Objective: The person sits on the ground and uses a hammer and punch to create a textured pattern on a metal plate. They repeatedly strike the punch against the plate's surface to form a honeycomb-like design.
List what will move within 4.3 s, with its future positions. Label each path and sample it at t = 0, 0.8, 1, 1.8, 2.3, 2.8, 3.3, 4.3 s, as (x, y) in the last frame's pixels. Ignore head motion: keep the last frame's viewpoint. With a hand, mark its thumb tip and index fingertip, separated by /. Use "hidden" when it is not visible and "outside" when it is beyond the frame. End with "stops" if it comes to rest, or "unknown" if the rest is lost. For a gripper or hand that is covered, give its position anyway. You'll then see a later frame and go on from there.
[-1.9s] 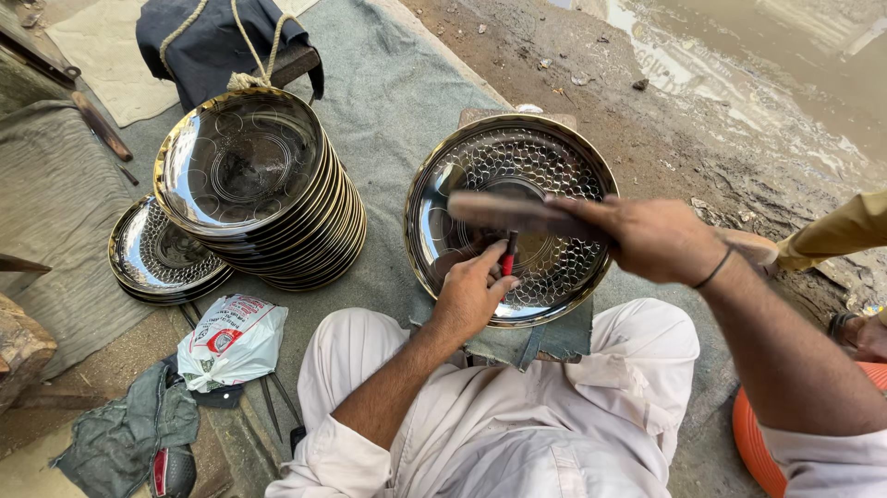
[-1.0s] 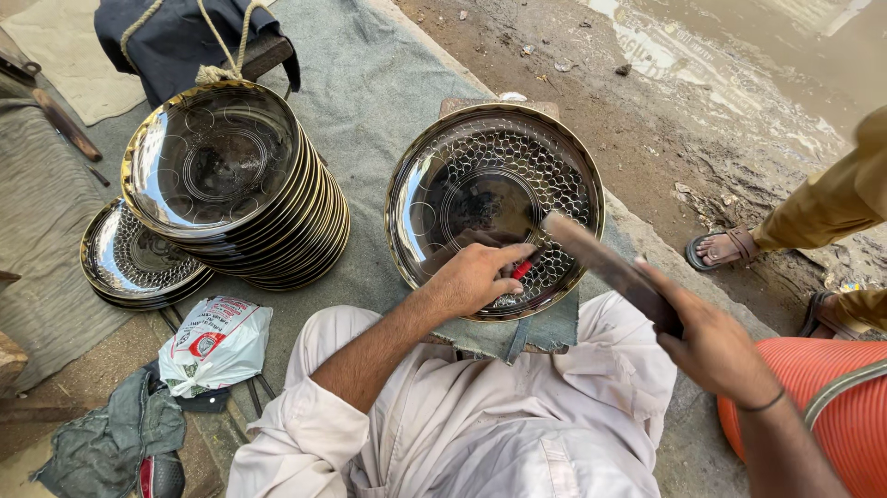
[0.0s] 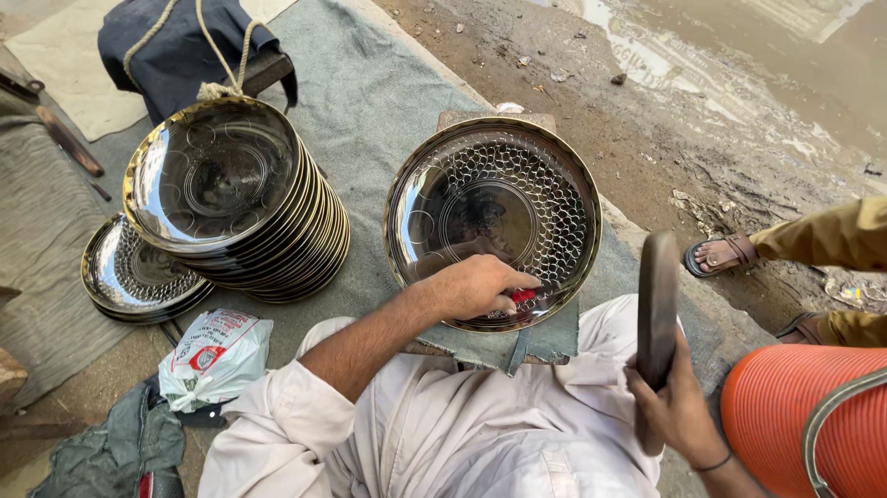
long dark wooden mallet stick: (656, 339) (632, 228) (648, 272) (693, 176) (665, 237) (604, 279) (711, 255) (615, 289)
red-handled metal punch: (528, 293) (505, 266) (512, 271) (452, 276) (523, 245) (517, 255) (483, 247) (501, 270)
left hand: (515, 314)/(540, 284) (503, 294)/(507, 246) (506, 301)/(516, 252) (470, 288)/(449, 256) (527, 262)/(539, 219) (515, 270)/(524, 235) (492, 265)/(484, 223) (497, 295)/(509, 248)
right hand: (629, 371)/(674, 315) (622, 270)/(631, 190) (632, 319)/(645, 246) (626, 238)/(685, 196) (619, 293)/(628, 262) (590, 321)/(601, 265) (594, 299)/(610, 275) (614, 333)/(619, 268)

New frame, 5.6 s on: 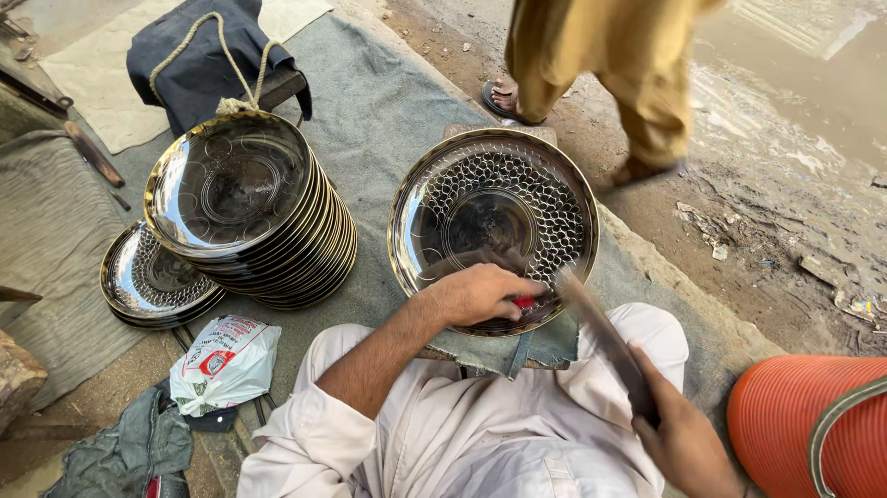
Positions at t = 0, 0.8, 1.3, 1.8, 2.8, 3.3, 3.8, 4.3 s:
long dark wooden mallet stick: (631, 376) (615, 243) (561, 199) (642, 274) (610, 249) (627, 253) (633, 251) (611, 206)
red-handled metal punch: (527, 300) (490, 265) (461, 270) (510, 276) (482, 262) (493, 265) (504, 267) (473, 275)
left hand: (519, 320)/(547, 289) (497, 283)/(483, 241) (480, 280)/(454, 252) (507, 299)/(515, 254) (493, 282)/(477, 244) (501, 284)/(489, 246) (507, 290)/(499, 250) (491, 284)/(469, 268)
right hand: (637, 415)/(657, 344) (640, 272)/(601, 220) (566, 218)/(509, 170) (660, 326)/(634, 258) (631, 281)/(578, 216) (642, 294)/(623, 213) (638, 290)/(627, 214) (606, 210)/(537, 193)

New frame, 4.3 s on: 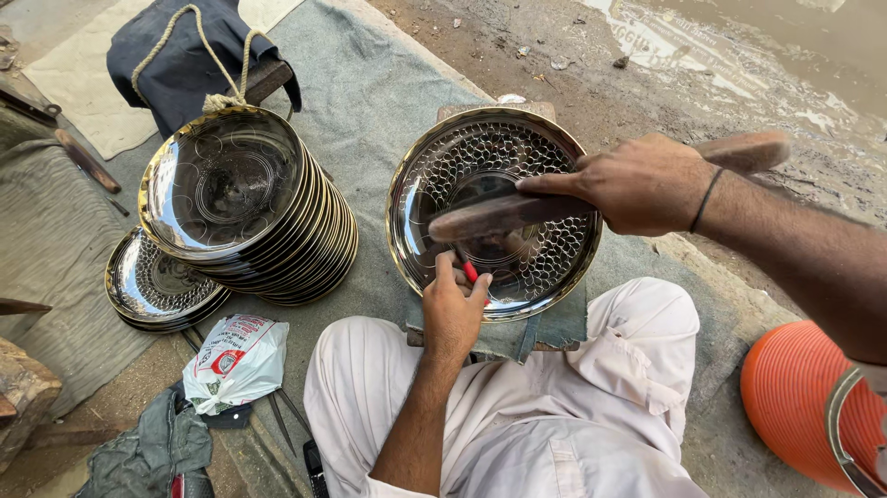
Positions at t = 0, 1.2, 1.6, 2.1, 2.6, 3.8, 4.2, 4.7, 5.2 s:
long dark wooden mallet stick: (603, 190) (634, 378) (667, 255) (562, 189) (587, 183) (581, 267) (639, 225) (591, 185) (607, 189)
red-handled metal punch: (468, 268) (530, 308) (490, 260) (470, 264) (466, 275) (460, 249) (476, 260) (460, 270) (464, 269)
left hand: (488, 276)/(465, 261) (519, 327)/(545, 300) (502, 282)/(483, 242) (489, 278)/(466, 254) (487, 281)/(457, 262) (477, 264)/(463, 231) (489, 281)/(467, 242) (480, 283)/(449, 255) (483, 285)/(462, 264)
right hand: (598, 194)/(527, 181) (633, 411)/(657, 344) (660, 306)/(685, 233) (586, 203)/(530, 184) (552, 194)/(500, 173) (581, 305)/(583, 234) (643, 240)/(588, 191) (575, 201)/(529, 168) (573, 206)/(512, 179)

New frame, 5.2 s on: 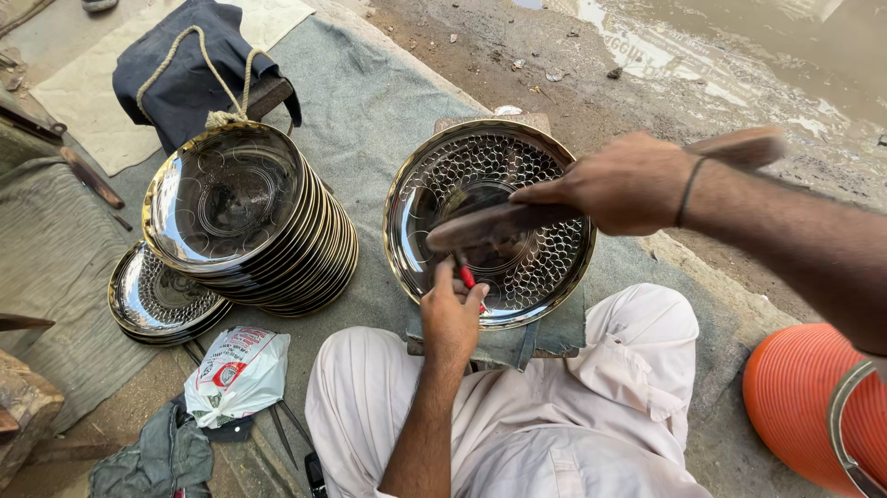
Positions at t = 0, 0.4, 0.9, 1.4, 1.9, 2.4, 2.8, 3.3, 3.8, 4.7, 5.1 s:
long dark wooden mallet stick: (603, 191) (629, 202) (578, 177) (631, 179) (567, 176) (649, 211) (670, 356) (683, 379) (652, 323) (640, 245) (661, 359)
red-handled metal punch: (466, 273) (475, 272) (463, 278) (496, 262) (480, 273) (504, 263) (543, 280) (555, 296) (500, 265) (514, 264) (544, 290)
left hand: (484, 287)/(464, 268) (492, 289)/(470, 263) (485, 282)/(460, 276) (509, 286)/(497, 251) (501, 281)/(477, 263) (519, 285)/(504, 253) (544, 301)/(557, 259) (543, 315)/(570, 287) (516, 282)/(502, 248) (522, 286)/(513, 243) (541, 314)/(563, 274)
right hand: (571, 208)/(510, 183) (610, 211)/(545, 185) (542, 182)/(478, 168) (633, 192)/(561, 172) (553, 190)/(488, 155) (644, 223)/(577, 194) (670, 398)/(679, 321) (662, 409)/(707, 355) (648, 353)/(656, 280) (649, 260)/(608, 200) (659, 393)/(681, 327)

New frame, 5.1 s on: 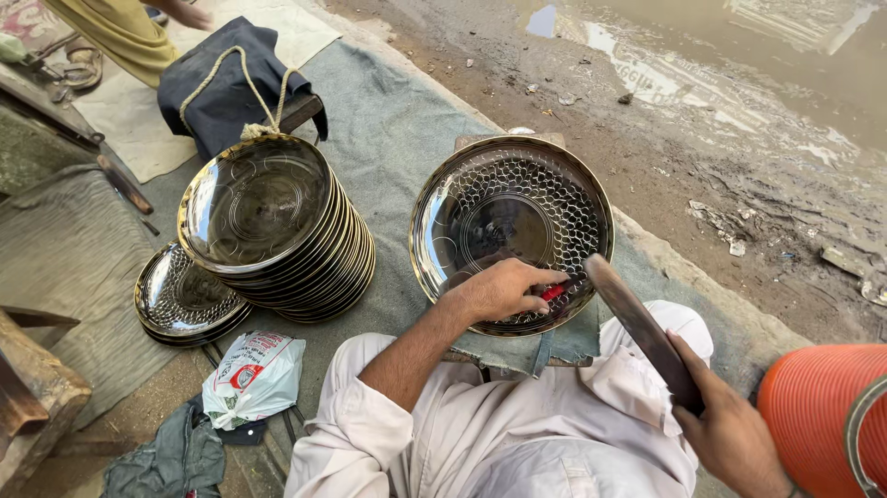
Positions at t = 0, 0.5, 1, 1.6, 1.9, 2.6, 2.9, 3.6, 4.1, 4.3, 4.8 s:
long dark wooden mallet stick: (668, 362) (682, 377) (676, 364) (669, 264) (619, 207) (676, 297) (656, 375) (672, 305) (629, 220) (594, 210) (653, 262)
red-handled metal punch: (553, 292) (556, 285) (558, 294) (502, 264) (493, 263) (544, 268) (552, 287) (540, 267) (492, 261) (492, 258) (535, 256)
left hand: (550, 315)/(571, 277) (549, 306)/(570, 266) (551, 311)/(577, 279) (519, 276)/(495, 249) (511, 272)/(489, 250) (541, 288)/(552, 249) (548, 297)/(568, 264) (540, 284)/(551, 245) (507, 269)/(484, 245) (506, 267)/(485, 245) (539, 271)/(537, 233)
right hand: (665, 397)/(688, 331) (655, 412)/(705, 357) (669, 392)/(686, 329) (657, 275)/(623, 221) (608, 215)/(552, 189) (685, 348)/(670, 264) (651, 406)/(673, 341) (670, 345)/(668, 264) (604, 222)/(553, 186) (575, 212)/(513, 185) (664, 303)/(635, 225)

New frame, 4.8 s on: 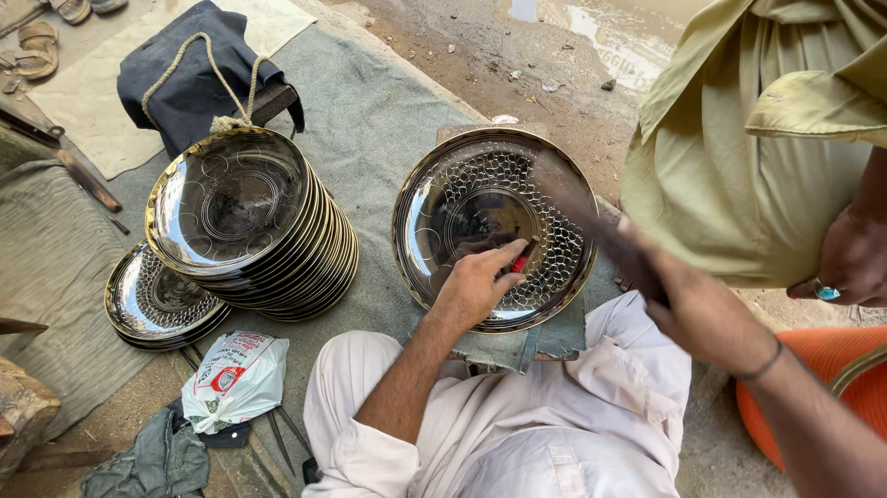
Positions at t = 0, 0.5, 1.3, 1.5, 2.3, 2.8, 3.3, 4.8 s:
long dark wooden mallet stick: (638, 270) (666, 367) (622, 244) (614, 234) (609, 222) (654, 310) (653, 363) (626, 232)
red-handled metal punch: (521, 261) (535, 276) (501, 257) (474, 250) (508, 247) (542, 263) (533, 250) (504, 250)
left hand: (524, 277)/(523, 239) (531, 293)/(555, 258) (510, 272)/(498, 235) (490, 260)/(471, 233) (517, 260)/(501, 227) (540, 279)/(552, 243) (536, 269)/(546, 226) (514, 262)/(502, 231)
right hand: (649, 311)/(621, 232) (647, 397)/(683, 340) (645, 281)/(601, 220) (603, 271)/(610, 192) (616, 247)/(584, 168) (650, 340)/(662, 266) (637, 400)/(675, 349) (631, 263)/(593, 183)

